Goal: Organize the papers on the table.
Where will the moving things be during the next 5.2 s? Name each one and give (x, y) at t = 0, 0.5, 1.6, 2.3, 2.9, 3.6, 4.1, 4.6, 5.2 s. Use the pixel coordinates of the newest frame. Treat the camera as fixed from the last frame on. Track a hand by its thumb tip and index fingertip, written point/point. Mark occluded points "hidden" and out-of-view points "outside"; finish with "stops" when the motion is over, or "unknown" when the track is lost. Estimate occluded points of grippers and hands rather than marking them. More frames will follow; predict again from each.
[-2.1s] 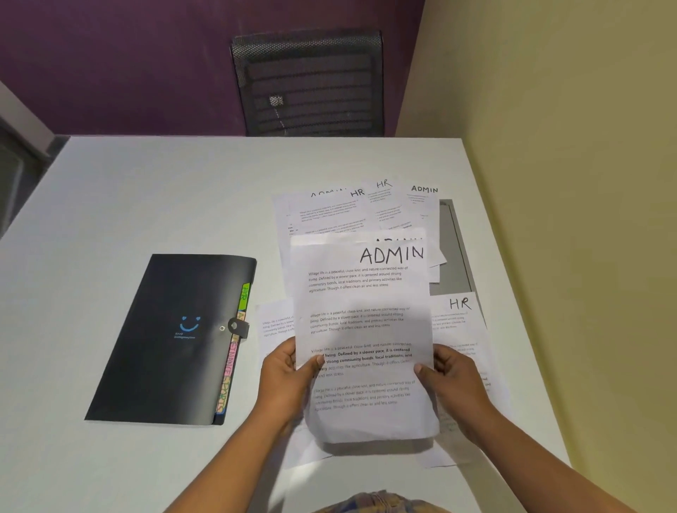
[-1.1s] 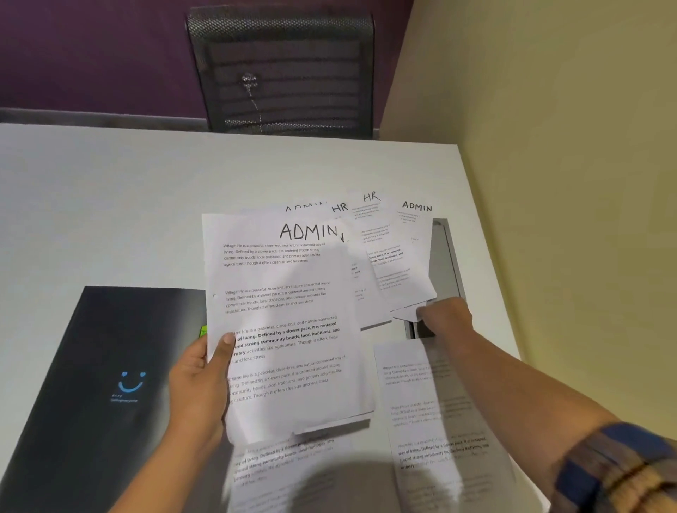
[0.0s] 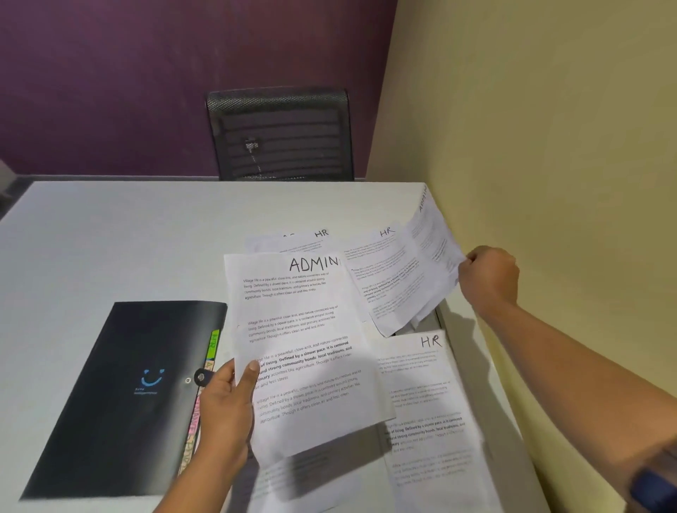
stack of ADMIN papers: (307, 351) (303, 360) (262, 333) (352, 324) (346, 333) (361, 308) (365, 317) (350, 333) (334, 351)
sheet marked ADMIN: (434, 249) (472, 246) (358, 398) (351, 372) (343, 332) (356, 301) (360, 309) (347, 327) hidden
sheet marked ADMIN: (289, 226) (289, 226) (289, 226) (289, 226) (289, 226) (252, 267) (260, 264) (213, 249) (325, 372)
left hand: (256, 365)/(259, 350) (258, 378)/(259, 364) (276, 383)/(291, 375) (304, 377)/(301, 364) (308, 366)/(307, 360) (270, 312)/(257, 315) (259, 288)/(260, 302) (150, 285)/(160, 281) (244, 363)/(238, 360)
right hand: (478, 271)/(467, 270) (551, 325)/(548, 323) (397, 411)/(387, 380) (380, 375)/(390, 360) (379, 365)/(375, 354) (397, 332)/(391, 325) (404, 339)/(398, 333) (394, 356)/(388, 349) (383, 379)/(371, 364)

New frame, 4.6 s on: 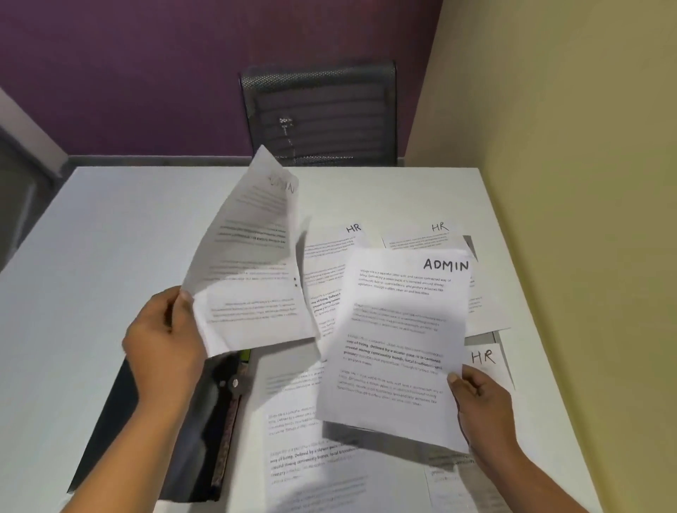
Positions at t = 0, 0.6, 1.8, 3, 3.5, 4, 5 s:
stack of ADMIN papers: (399, 344) (390, 385) (398, 386) (403, 412) (380, 372) (378, 362) (332, 427)
sheet marked ADMIN: (252, 264) (388, 430) (404, 440) (406, 437) (380, 388) (374, 380) (309, 451)
left hand: (183, 295)/(194, 290) (287, 398)/(279, 390) (330, 444)/(326, 430) (340, 419)/(346, 400) (331, 406)/(326, 398) (315, 442)/(307, 462) (224, 490)/(225, 488)
right hand: (451, 376)/(443, 367) (446, 418)/(433, 401) (460, 430)/(450, 410) (437, 428)/(442, 433) (419, 424)/(416, 412) (430, 415)/(416, 417) (378, 467)/(373, 454)

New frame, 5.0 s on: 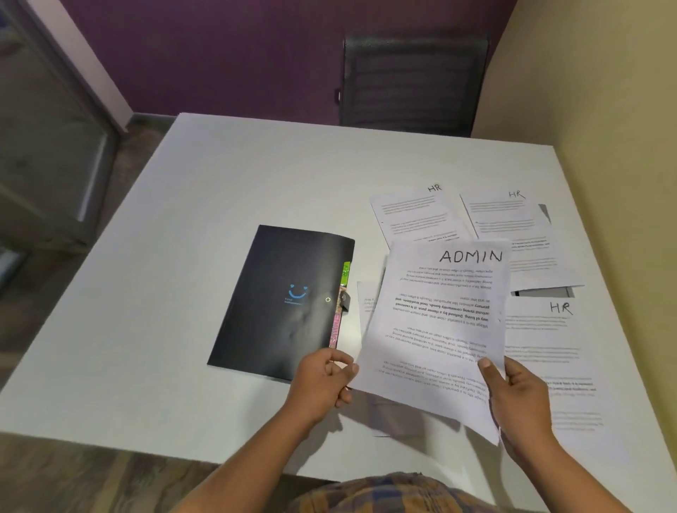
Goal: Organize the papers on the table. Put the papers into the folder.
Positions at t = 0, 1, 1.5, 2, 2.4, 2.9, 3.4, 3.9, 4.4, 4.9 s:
black smiley-face folder: (285, 300) (279, 302) (272, 292) (273, 291) (274, 290) (282, 292) (289, 298) (280, 304) stops
stack of ADMIN papers: (439, 330) (438, 330) (419, 283) (354, 279) (334, 286) (330, 270) hidden hidden hidden hidden
sheet marked ADMIN: (439, 330) (438, 330) (419, 283) (354, 279) (334, 286) (330, 270) hidden hidden hidden hidden
sheet marked HR: (386, 413) (386, 413) (386, 413) (386, 413) (386, 413) (386, 413) (386, 413) (386, 413) (386, 413) (403, 358)
sheet marked HR: (561, 376) (561, 376) (561, 376) (561, 376) (561, 376) (561, 376) (561, 376) (561, 376) (561, 376) (538, 375)
left hand: (354, 364)/(352, 364) (311, 356)/(307, 326) (282, 345)/(288, 295) (305, 330)/(293, 285) (312, 328)/(296, 283) (317, 325)/(302, 281) (332, 342)/(321, 296) (338, 370)/(321, 333) (348, 367)/(332, 335) (398, 380)/(365, 366)
right hand: (482, 359)/(477, 350) (483, 355)/(477, 347) (463, 310)/(456, 304) (393, 291)/(387, 287) (350, 294)/(351, 295) (333, 308)/(340, 302) (368, 319)/(370, 312) (450, 383)/(450, 383) (492, 411)/(492, 408) (578, 406)/(582, 398)

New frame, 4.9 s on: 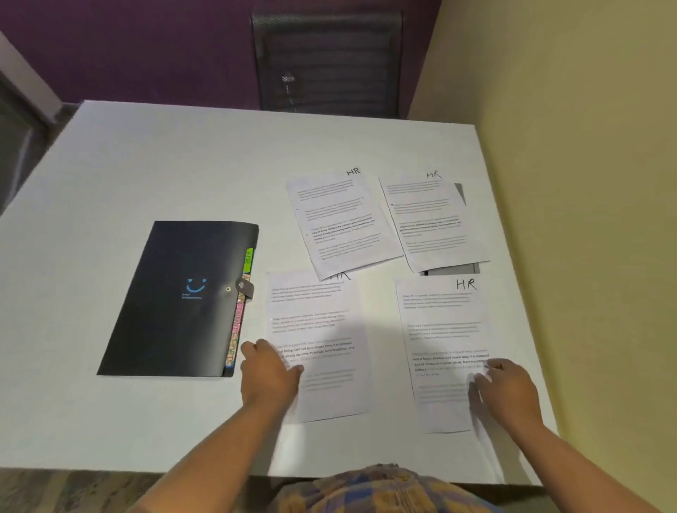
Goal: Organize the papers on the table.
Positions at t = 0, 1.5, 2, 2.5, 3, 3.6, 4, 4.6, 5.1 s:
sheet marked HR: (317, 344) (313, 315) (309, 305) (381, 244) (387, 280) hidden hidden hidden hidden
sheet marked HR: (446, 351) (393, 333) (385, 332) (384, 306) (384, 313) (364, 285) (322, 241) (315, 231) (335, 237)
sheet marked HR: (342, 222) (342, 222) (342, 222) (342, 222) (342, 222) (342, 222) (342, 222) (358, 212) (417, 228)
sheet marked HR: (431, 220) (431, 220) (431, 220) (431, 220) (431, 220) (431, 220) (431, 220) (431, 220) (418, 173)
left hand: (303, 366)/(271, 354) (313, 342)/(323, 335) (317, 357)/(319, 332) (316, 325)/(327, 322) (331, 323)/(335, 317) (311, 292)/(317, 302) (274, 264)/(284, 265) (272, 265)/(281, 261) (292, 267)/(300, 265)
right hand: (476, 378)/(484, 370) (432, 344)/(435, 339) (409, 342)/(407, 330) (409, 326)/(415, 310) (408, 330)/(407, 313) (399, 292)/(394, 288) (391, 238)/(388, 239) (399, 224)/(405, 221) (443, 233)/(466, 237)

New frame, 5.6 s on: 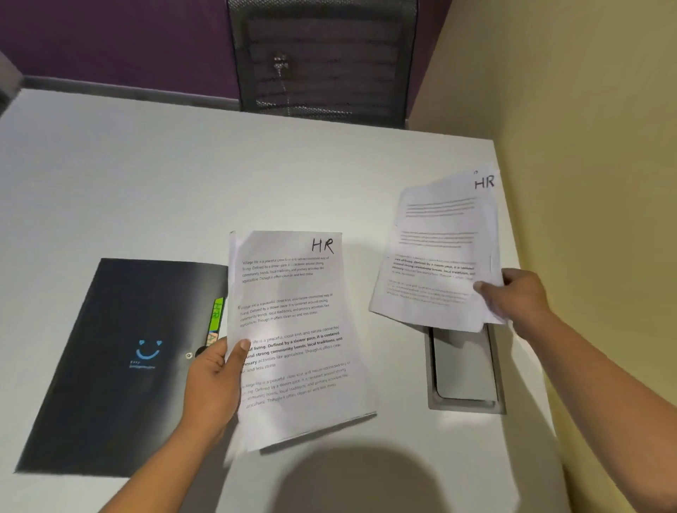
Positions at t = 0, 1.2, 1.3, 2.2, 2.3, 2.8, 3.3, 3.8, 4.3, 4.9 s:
sheet marked HR: (299, 336) (247, 371) (244, 375) (292, 425) (289, 433) (288, 443) (267, 425) (321, 296) hidden hidden
sheet marked HR: (442, 254) hidden hidden hidden hidden outside outside hidden hidden hidden
left hand: (247, 343)/(259, 340) (272, 418)/(284, 395) (270, 420)/(283, 395) (269, 423)/(272, 401) (273, 429)/(276, 404) (255, 429)/(261, 416) (270, 425)/(272, 399) (300, 431)/(303, 406) (318, 408)/(324, 394) (312, 404)/(331, 401)
right hand: (476, 286)/(482, 283) (464, 455)/(447, 453) (474, 457)/(461, 455) (470, 439)/(460, 426) (464, 445)/(456, 426) (453, 464)/(453, 453) (402, 458)/(406, 431) (408, 439)/(407, 422) (423, 411)/(434, 396) (422, 415)/(428, 404)

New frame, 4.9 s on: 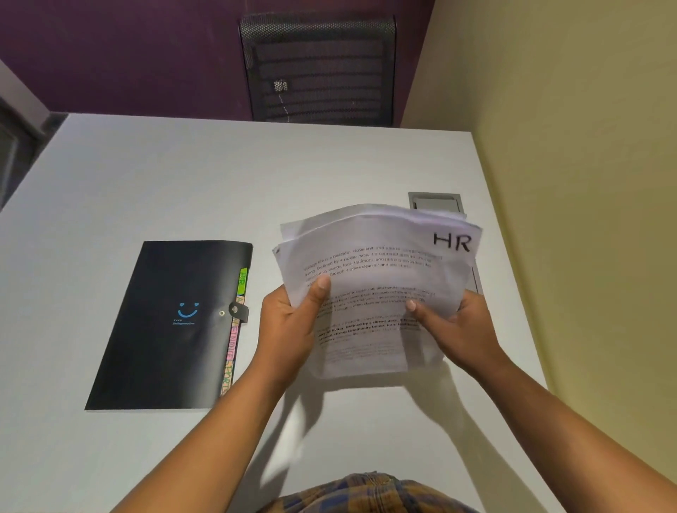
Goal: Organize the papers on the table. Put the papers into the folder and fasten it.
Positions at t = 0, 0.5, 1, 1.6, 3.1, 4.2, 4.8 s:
black smiley-face folder: (173, 322) (173, 322) (173, 322) (173, 322) (167, 319) (288, 312) (300, 310)
sheet marked HR: (376, 294) (378, 304) (376, 307) (350, 309) (335, 314) (369, 309) (351, 300)
left hand: (328, 279)/(341, 276) (339, 314)/(338, 294) (329, 321)/(332, 317) (294, 362)/(297, 375) (207, 356)/(194, 328) (322, 336)/(335, 330) (328, 344)/(340, 320)
right hand: (408, 303)/(411, 290) (392, 321)/(401, 305) (386, 337)/(389, 322) (391, 341)/(381, 344) (371, 350)/(363, 344) (406, 323)/(397, 323) (355, 313)/(359, 316)

